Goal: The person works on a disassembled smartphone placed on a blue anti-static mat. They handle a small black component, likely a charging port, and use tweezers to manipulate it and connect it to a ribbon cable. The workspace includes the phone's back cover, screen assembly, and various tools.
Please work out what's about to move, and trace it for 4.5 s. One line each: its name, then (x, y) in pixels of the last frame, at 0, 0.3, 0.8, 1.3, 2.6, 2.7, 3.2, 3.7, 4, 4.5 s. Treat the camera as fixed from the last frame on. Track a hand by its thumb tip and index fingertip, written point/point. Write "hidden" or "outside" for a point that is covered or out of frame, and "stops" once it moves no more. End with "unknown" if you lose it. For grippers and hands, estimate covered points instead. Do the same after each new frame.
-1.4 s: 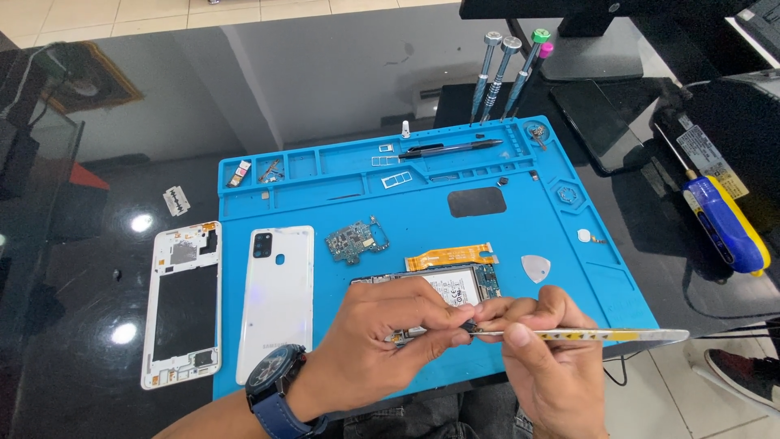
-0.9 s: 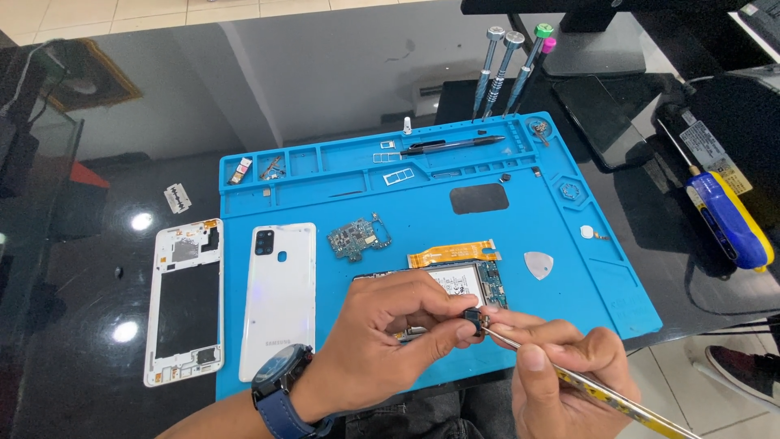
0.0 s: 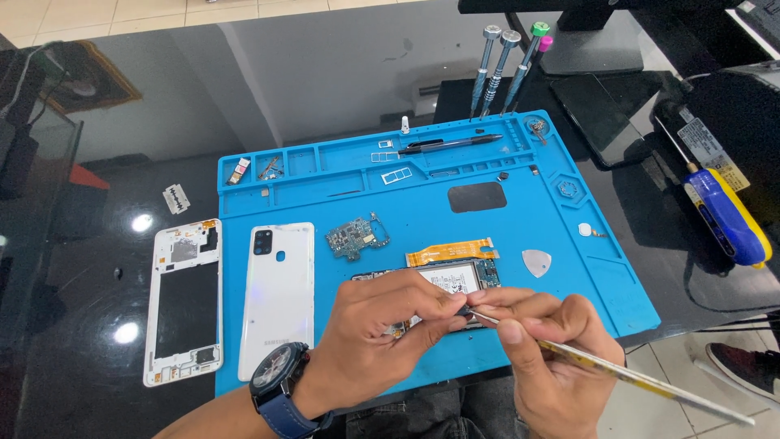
metal tweezers with yellow markings: (603, 366) (612, 354) (613, 345) (594, 404) (525, 397) (526, 397) (527, 391) (525, 385) (570, 377) (546, 379)
small black phone component: (464, 312) (471, 319) (473, 323) (472, 316) (480, 307) (480, 304) (479, 297) (473, 289) (482, 305) (482, 315)
left hand: (461, 323)/(462, 311) (465, 330)/(470, 306) (460, 329)/(472, 307) (459, 317)/(471, 312) (474, 331)/(465, 321) (472, 330)/(467, 317) (474, 323)/(469, 309) (470, 315)/(465, 304) (479, 325)/(477, 285) (473, 332)/(485, 290)
right hand: (503, 322)/(534, 342) (514, 320)/(538, 335) (517, 321)/(543, 335) (575, 403)/(589, 383) (494, 360)/(490, 356) (493, 360)/(491, 357) (496, 349)/(491, 347) (490, 341)/(485, 336) (514, 349)/(523, 336) (475, 342)/(497, 344)

